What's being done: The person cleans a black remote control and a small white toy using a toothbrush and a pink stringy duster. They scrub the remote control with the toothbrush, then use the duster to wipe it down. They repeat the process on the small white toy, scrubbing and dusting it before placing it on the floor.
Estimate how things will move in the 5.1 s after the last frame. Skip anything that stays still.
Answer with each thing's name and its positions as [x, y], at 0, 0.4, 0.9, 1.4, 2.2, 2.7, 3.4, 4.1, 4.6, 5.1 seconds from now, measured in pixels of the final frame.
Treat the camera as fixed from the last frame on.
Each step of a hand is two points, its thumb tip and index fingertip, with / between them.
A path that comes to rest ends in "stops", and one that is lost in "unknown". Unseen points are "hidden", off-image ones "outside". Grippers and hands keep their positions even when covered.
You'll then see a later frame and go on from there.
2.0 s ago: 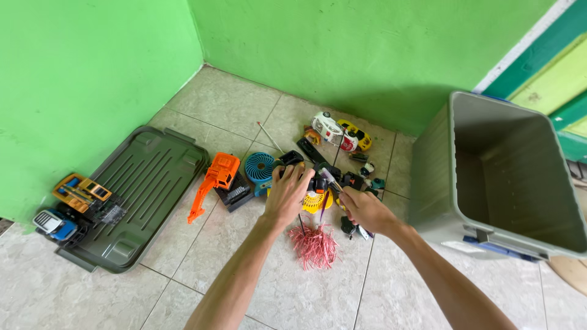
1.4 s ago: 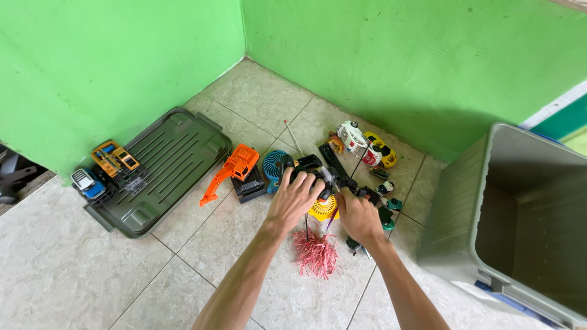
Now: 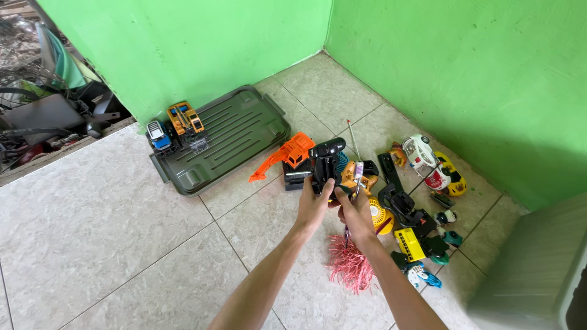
black remote control with orange buttons: [325, 167] [319, 179] [325, 188] [332, 196] [326, 211] [327, 220] [326, 221] [326, 228] [326, 227] [329, 209]
toothbrush with purple handle: [355, 192] [346, 206] [356, 225] [354, 221] [360, 221] [359, 228] [356, 228] [360, 229] [362, 226] [360, 216]
left hand: [330, 182]/[324, 179] [319, 192]/[314, 182] [328, 206]/[316, 190] [336, 216]/[333, 212] [323, 216]/[318, 204] [329, 223]/[323, 211] [328, 216]/[316, 210] [328, 221]/[317, 224] [327, 218]/[320, 215] [322, 212]/[318, 202]
right hand: [338, 188]/[340, 192] [348, 216]/[349, 216] [356, 239]/[362, 232] [351, 232]/[360, 228] [368, 230]/[371, 221] [370, 233]/[371, 226] [360, 236]/[362, 227] [366, 233]/[364, 226] [370, 230]/[372, 224] [367, 223]/[369, 222]

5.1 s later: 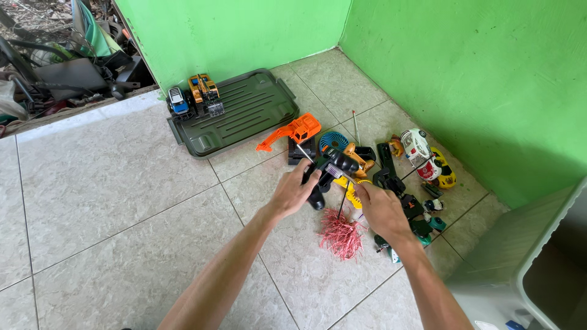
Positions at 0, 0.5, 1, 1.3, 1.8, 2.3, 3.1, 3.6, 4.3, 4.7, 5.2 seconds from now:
black remote control with orange buttons: [326, 174] [329, 156] [318, 153] [314, 150] [292, 150] [277, 161] [308, 181] [309, 171] stops
toothbrush with purple handle: [353, 182] [337, 187] [337, 187] [324, 189] [306, 196] [298, 189] [299, 197] [288, 174] [283, 181] [292, 185] [274, 186]
left hand: [319, 175]/[317, 168] [322, 168]/[316, 156] [309, 164]/[300, 151] [305, 161]/[298, 154] [284, 166]/[279, 151] [260, 168]/[260, 158] [288, 186]/[283, 182] [285, 187]/[283, 176] [281, 185]/[283, 185] [291, 187]/[295, 187] [272, 193]/[272, 194]
right hand: [359, 187]/[360, 189] [336, 193]/[342, 199] [337, 195]/[339, 202] [319, 193]/[325, 203] [299, 195]/[304, 214] [292, 195]/[296, 192] [301, 180]/[302, 188] [316, 176]/[310, 169] [315, 187]/[319, 167] [325, 182]/[329, 164] [321, 184]/[326, 166]

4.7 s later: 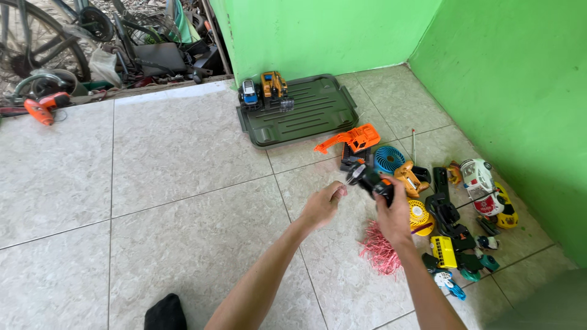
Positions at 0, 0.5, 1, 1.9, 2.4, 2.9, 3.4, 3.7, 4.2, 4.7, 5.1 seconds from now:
black remote control with orange buttons: [370, 180] [366, 178] [365, 184] [369, 187] [371, 183] [374, 188] [375, 191] [370, 194] [380, 193] [383, 195] [385, 195]
toothbrush with purple handle: [342, 188] [327, 185] [329, 186] [336, 189] [335, 187] [341, 191] [336, 196] [337, 193] [347, 194] [359, 201] [365, 203]
left hand: [341, 190]/[344, 191] [324, 191]/[323, 192] [329, 189]/[332, 199] [330, 195]/[333, 198] [333, 191]/[340, 201] [339, 194]/[341, 201] [334, 199]/[335, 203] [337, 195]/[339, 203] [346, 198]/[348, 207] [357, 205]/[361, 216] [365, 206]/[366, 216]
right hand: [376, 192]/[384, 176] [373, 193]/[381, 177] [372, 198]/[377, 182] [375, 199]/[381, 183] [378, 193]/[384, 180] [381, 197]/[387, 183] [381, 202]/[387, 187] [377, 206]/[380, 189] [386, 207]/[391, 190] [387, 208]/[394, 192] [390, 206]/[397, 192]

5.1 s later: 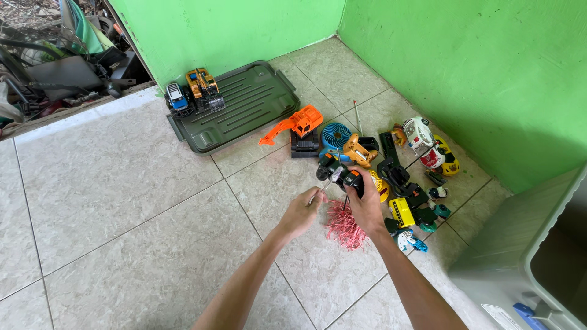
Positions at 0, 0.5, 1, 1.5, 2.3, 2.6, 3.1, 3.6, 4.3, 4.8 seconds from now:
black remote control with orange buttons: [340, 175] [343, 174] [333, 180] [335, 177] [333, 186] [334, 186] [336, 195] [339, 196] [337, 185] [350, 186]
toothbrush with purple handle: [323, 188] [324, 189] [318, 187] [315, 188] [316, 189] [317, 190] [308, 188] [304, 181] [332, 188] [337, 191]
left hand: [323, 191]/[327, 200] [321, 196]/[323, 203] [316, 193]/[317, 198] [313, 193]/[312, 195] [313, 194]/[314, 197] [312, 195]/[311, 196] [306, 193]/[306, 194] [302, 184]/[299, 189] [330, 192]/[328, 202] [335, 195]/[336, 212]
right hand: [347, 185]/[350, 170] [350, 184]/[353, 170] [341, 193]/[347, 177] [340, 187]/[346, 170] [340, 193]/[349, 178] [340, 190]/[348, 176] [348, 192]/[348, 177] [350, 191]/[351, 179] [343, 196]/[351, 179] [357, 198]/[366, 184]

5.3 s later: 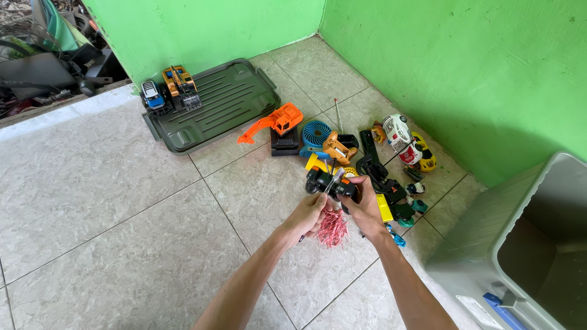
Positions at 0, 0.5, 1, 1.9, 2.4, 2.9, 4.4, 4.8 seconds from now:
black remote control with orange buttons: [332, 184] [339, 182] [351, 183] [317, 150] [325, 140] [290, 143] [298, 165] [303, 168]
toothbrush with purple handle: [327, 191] [330, 185] [332, 190] [299, 164] [304, 154] [288, 158] [289, 148] [301, 159]
left hand: [323, 194]/[331, 212] [327, 191]/[324, 202] [330, 195]/[329, 205] [298, 163]/[302, 183] [296, 158]/[300, 176] [279, 163]/[283, 176] [286, 165]/[286, 154] [295, 169]/[289, 165]
right hand: [339, 197]/[349, 184] [345, 195]/[355, 181] [359, 193]/[370, 182] [325, 161]/[338, 150] [329, 150]/[343, 138] [298, 150]/[303, 135] [303, 173]/[306, 154] [298, 173]/[295, 156]

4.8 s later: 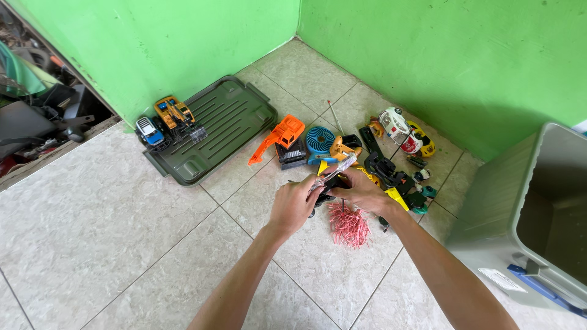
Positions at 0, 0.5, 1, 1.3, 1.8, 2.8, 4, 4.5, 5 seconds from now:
black remote control with orange buttons: [330, 186] [331, 186] [328, 179] [330, 173] [324, 178] [322, 175] [330, 163] [338, 159] [333, 160]
toothbrush with purple handle: [327, 178] [331, 178] [307, 160] [295, 162] [335, 176] [324, 167] [339, 164] [344, 170] [329, 164]
left hand: [322, 189]/[316, 185] [320, 192]/[320, 187] [310, 175]/[313, 172] [298, 174]/[298, 174] [330, 182]/[327, 177] [328, 181]/[317, 169] [334, 174]/[333, 177] [339, 175]/[337, 185] [324, 171]/[327, 181]
right hand: [326, 193]/[320, 176] [328, 196]/[321, 179] [340, 187]/[336, 167] [346, 178]/[345, 159] [333, 186]/[328, 167] [334, 173]/[328, 165] [346, 173]/[345, 158] [354, 169]/[351, 150] [347, 172]/[345, 155]

